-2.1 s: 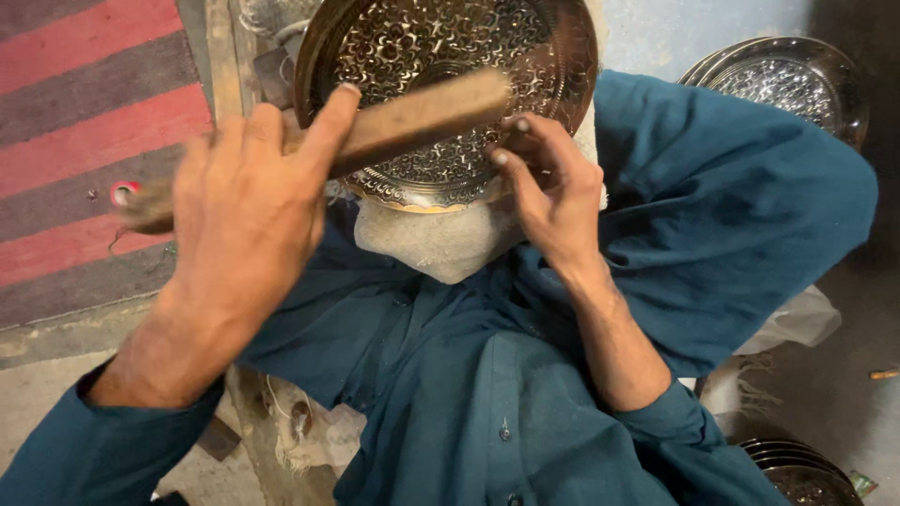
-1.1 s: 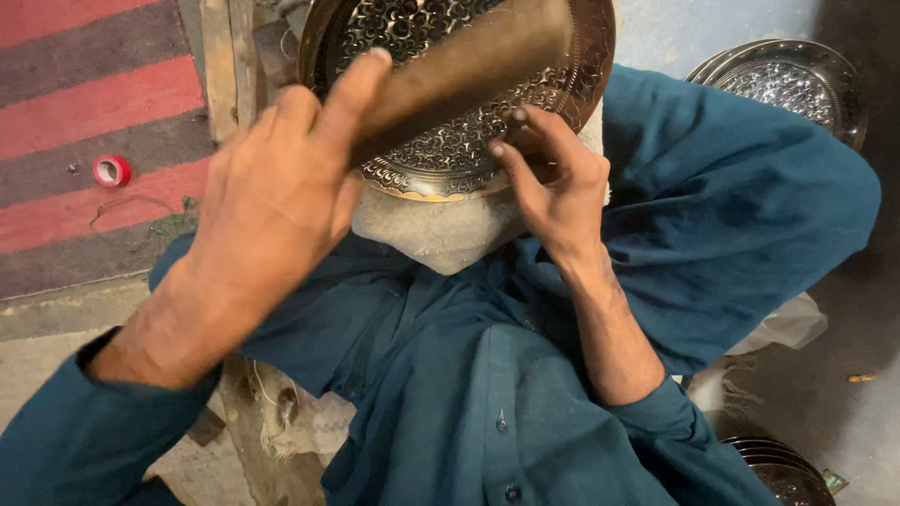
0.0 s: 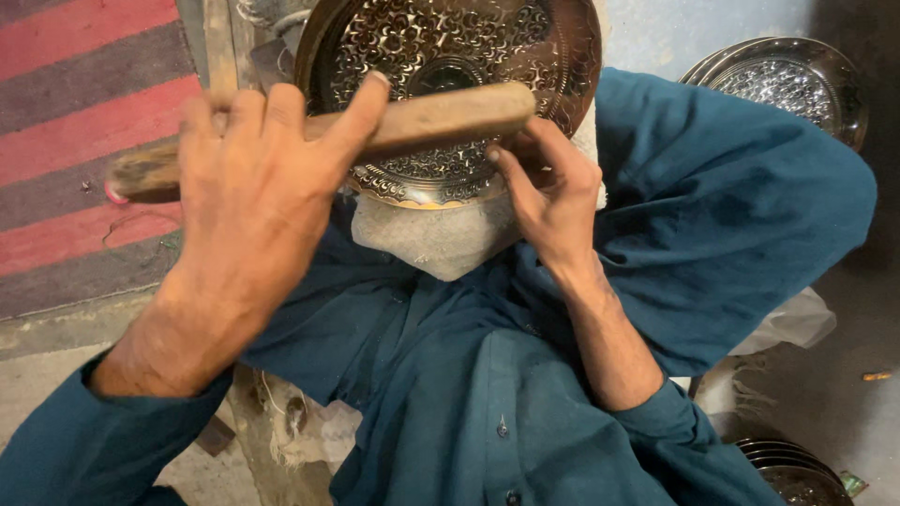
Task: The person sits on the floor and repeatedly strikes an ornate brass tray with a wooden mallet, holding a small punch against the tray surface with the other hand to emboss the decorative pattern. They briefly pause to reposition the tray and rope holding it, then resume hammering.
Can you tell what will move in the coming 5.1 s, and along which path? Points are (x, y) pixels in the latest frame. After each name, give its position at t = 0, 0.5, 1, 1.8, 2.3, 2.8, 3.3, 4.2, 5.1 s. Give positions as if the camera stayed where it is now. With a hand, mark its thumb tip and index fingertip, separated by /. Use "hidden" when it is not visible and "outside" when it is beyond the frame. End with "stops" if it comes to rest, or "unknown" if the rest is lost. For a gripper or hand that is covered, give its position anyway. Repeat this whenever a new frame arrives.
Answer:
wooden mallet stick: (321, 143) (372, 147) (376, 135) (375, 131) (334, 145) (337, 131) (364, 144) (367, 135) (368, 124)
small metal punch: (506, 143) (508, 143) (511, 132) (510, 133) (511, 136) (508, 137) (520, 130) (520, 127) (512, 130)
left hand: (322, 142)/(378, 60) (337, 191)/(363, 91) (342, 179)/(380, 83) (336, 174)/(371, 76) (325, 166)/(371, 73) (319, 142)/(371, 60) (338, 183)/(365, 88) (333, 157)/(380, 78) (327, 160)/(373, 72)
right hand: (500, 151)/(509, 126) (506, 151)/(519, 120) (498, 146)/(512, 118) (501, 149)/(515, 112) (501, 151)/(512, 113) (500, 151)/(506, 128) (514, 144)/(526, 106) (508, 143)/(523, 109) (506, 147)/(513, 115)

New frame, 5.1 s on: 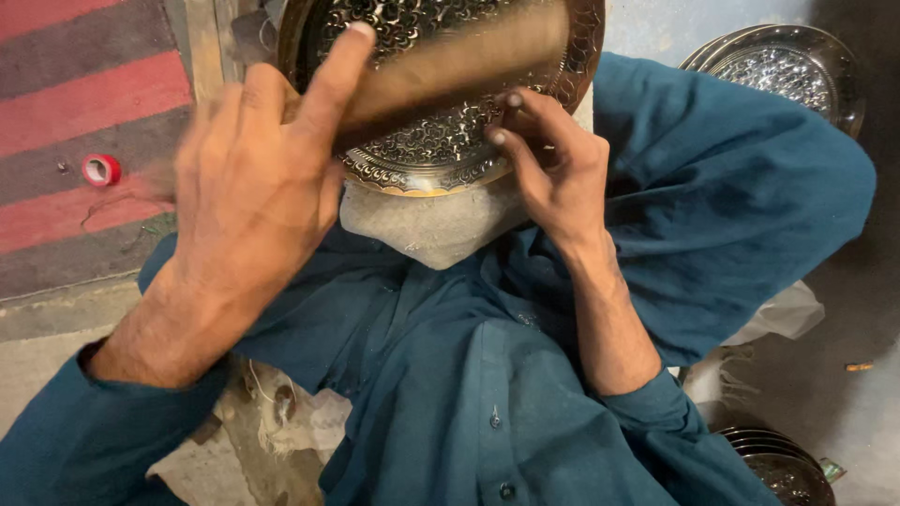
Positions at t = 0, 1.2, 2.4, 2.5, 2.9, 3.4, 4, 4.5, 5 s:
wooden mallet stick: (359, 105) (360, 131) (335, 137) (363, 105) (359, 104) (324, 138) (322, 127) (365, 102) (345, 139)
left hand: (315, 143)/(364, 49) (330, 173)/(361, 73) (324, 140)/(366, 56) (322, 144)/(365, 53) (321, 142)/(365, 50) (311, 150)/(353, 58) (302, 169)/(334, 63) (334, 159)/(358, 56) (330, 151)/(379, 54)
right hand: (501, 133)/(509, 100) (509, 127)/(521, 86) (504, 124)/(521, 88) (503, 124)/(519, 88) (504, 127)/(515, 87) (499, 129)/(513, 95) (506, 119)/(517, 78) (509, 122)/(521, 81) (508, 120)/(523, 95)

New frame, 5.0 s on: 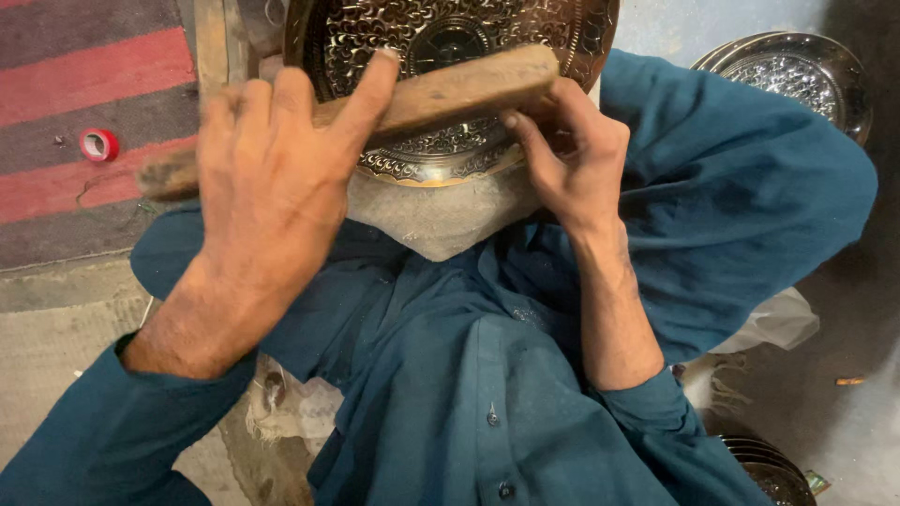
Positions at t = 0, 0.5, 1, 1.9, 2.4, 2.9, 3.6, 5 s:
wooden mallet stick: (347, 122) (379, 94) (338, 107) (375, 108) (374, 117) (380, 106) (351, 131) (352, 149)
small metal punch: (522, 111) (521, 100) (517, 109) (529, 93) (532, 92) (530, 89) (528, 99) (620, 62)
left hand: (332, 135)/(386, 36) (321, 132)/(372, 42) (315, 121)/(369, 32) (335, 174)/(356, 52) (347, 160)/(372, 51) (336, 139)/(380, 51) (332, 137)/(377, 53) (319, 230)/(304, 120)
right hand: (513, 115)/(530, 90) (513, 118)/(528, 76) (510, 120)/(519, 78) (520, 112)/(528, 76) (521, 108)/(534, 67) (516, 104)/(539, 80) (515, 107)/(525, 69) (610, 63)/(634, 34)

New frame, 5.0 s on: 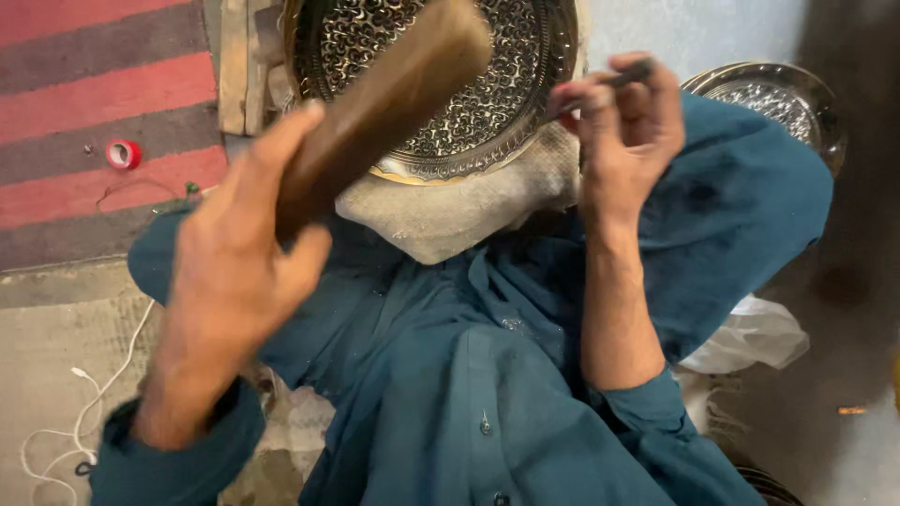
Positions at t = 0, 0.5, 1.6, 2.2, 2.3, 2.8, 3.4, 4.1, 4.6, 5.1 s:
wooden mallet stick: (345, 148) (251, 225) (380, 309) (380, 309) (380, 309) (380, 309) (405, 313) (332, 157) (307, 111) (317, 96)
small metal punch: (602, 86) (656, 83) (618, 109) (622, 125) (632, 141) (581, 182) (528, 171) (485, 151) (469, 158) (469, 160)
ornate brass tray: (430, 51) (430, 51) (430, 51) (431, 67) stops
left hand: (313, 227)/(303, 119) (292, 287)/(251, 216) (351, 176)/(330, 153) (321, 69)/(329, 25) (323, 89)/(326, 41) (324, 141)/(314, 106) (402, 336)/(407, 300) (335, 226)/(334, 167) (314, 160)/(363, 81) (308, 137)/(380, 62)
right hand: (593, 86)/(614, 60) (665, 56)/(687, 34) (622, 103)/(614, 91) (621, 127)/(620, 116) (639, 142)/(652, 124) (574, 185)/(597, 156) (513, 181)/(526, 157) (475, 171)/(489, 134) (466, 170)/(474, 142) (465, 170)/(477, 142)

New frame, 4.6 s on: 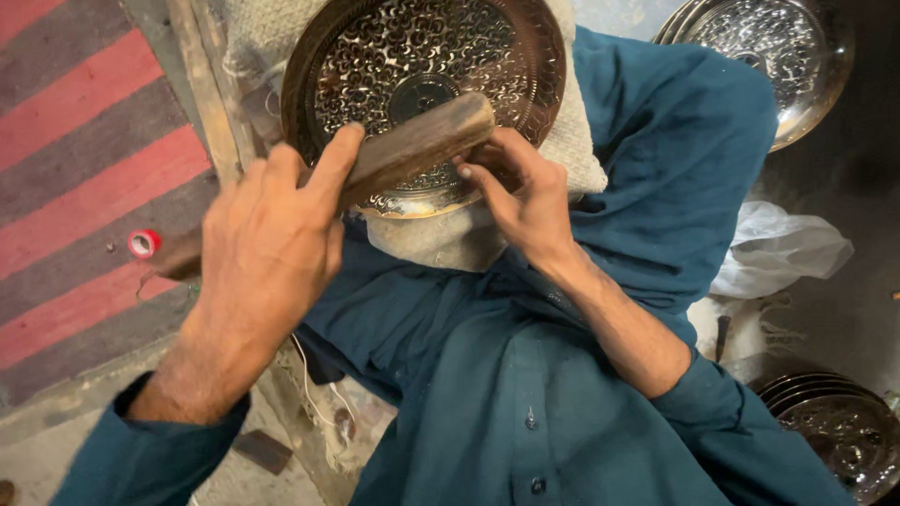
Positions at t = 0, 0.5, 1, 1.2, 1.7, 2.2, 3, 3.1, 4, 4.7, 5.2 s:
wooden mallet stick: (326, 186) (335, 172) (310, 171) (334, 156) (309, 170) (348, 144) (312, 169) (356, 171) (352, 162) (313, 168) (315, 167)
small metal punch: (470, 156) (470, 158) (469, 158) (473, 152) (468, 160) (469, 153) (486, 135) (482, 146) stops
left hand: (328, 208)/(355, 123) (318, 190)/(368, 101) (323, 186)/(371, 102) (324, 175)/(373, 93) (321, 168)/(371, 88) (322, 175)/(369, 91) (317, 177)/(357, 91) (339, 217)/(355, 113) (334, 199)/(360, 97) (316, 173)/(360, 92) (308, 170)/(358, 90)
right hand: (469, 168)/(471, 139) (468, 168)/(473, 138) (467, 170)/(468, 148) (468, 169)/(471, 141) (468, 169)/(472, 136) (466, 170)/(468, 140) (475, 148)/(485, 122) (475, 157)/(476, 134) (470, 154)/(475, 120) (473, 158)/(473, 127) (464, 155)/(464, 117)

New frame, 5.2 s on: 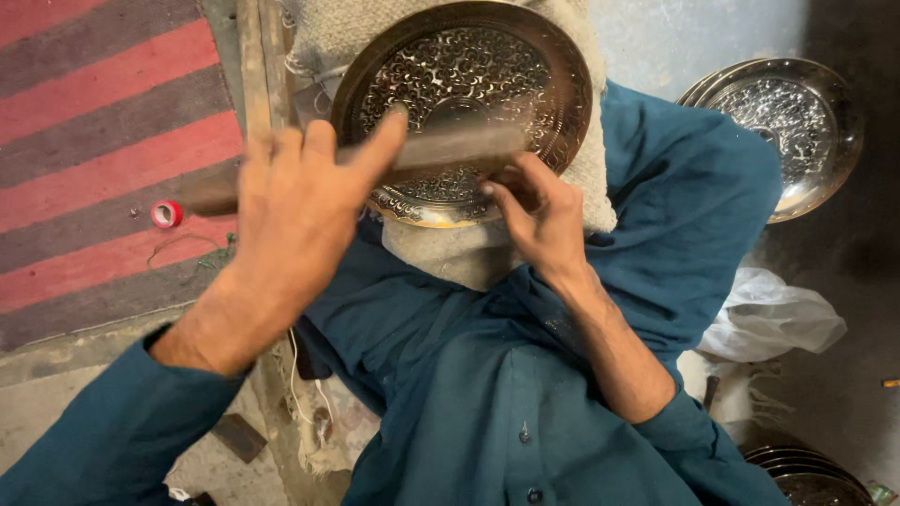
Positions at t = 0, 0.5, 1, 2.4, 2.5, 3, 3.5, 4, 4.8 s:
wooden mallet stick: (352, 169) (390, 155) (373, 167) (353, 172) (361, 163) (356, 172) (360, 170) (375, 171) (392, 158)
left hand: (338, 170)/(399, 106) (355, 187)/(399, 100) (341, 202)/(379, 113) (349, 174)/(394, 105) (351, 172)/(394, 103) (344, 173)/(395, 106) (344, 170)/(399, 103) (352, 210)/(377, 125) (362, 189)/(394, 109)
right hand: (485, 180)/(491, 146) (491, 180)/(501, 154) (496, 177)/(504, 140) (485, 172)/(499, 131) (485, 172)/(498, 131) (487, 174)/(492, 136) (488, 169)/(497, 135) (495, 171)/(502, 133) (492, 168)/(504, 129)

